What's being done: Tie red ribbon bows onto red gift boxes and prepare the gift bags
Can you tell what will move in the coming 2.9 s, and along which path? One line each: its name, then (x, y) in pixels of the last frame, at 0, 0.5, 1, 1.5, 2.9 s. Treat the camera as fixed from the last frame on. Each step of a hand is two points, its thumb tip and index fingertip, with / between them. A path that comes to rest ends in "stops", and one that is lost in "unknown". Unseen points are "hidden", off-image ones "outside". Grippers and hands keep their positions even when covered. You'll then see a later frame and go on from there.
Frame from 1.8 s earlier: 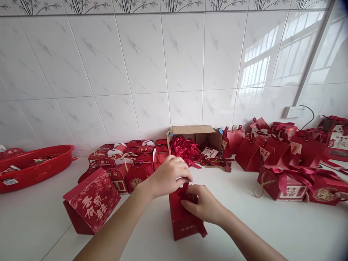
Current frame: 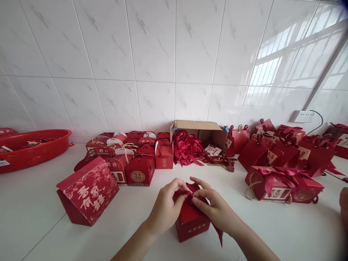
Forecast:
small square red gift box: (192, 216) (188, 216) (188, 230) (189, 230) (190, 224)
red satin ribbon: (192, 191) (193, 197) (184, 207) (189, 203) (185, 209)
left hand: (185, 192)/(187, 193) (188, 201)/(188, 199) (181, 200)/(187, 203) (182, 200)/(187, 204) (180, 214)/(181, 207)
right hand: (191, 196)/(191, 206) (191, 196)/(186, 201) (205, 221)/(204, 217) (196, 202)/(185, 200) (191, 220)/(183, 225)

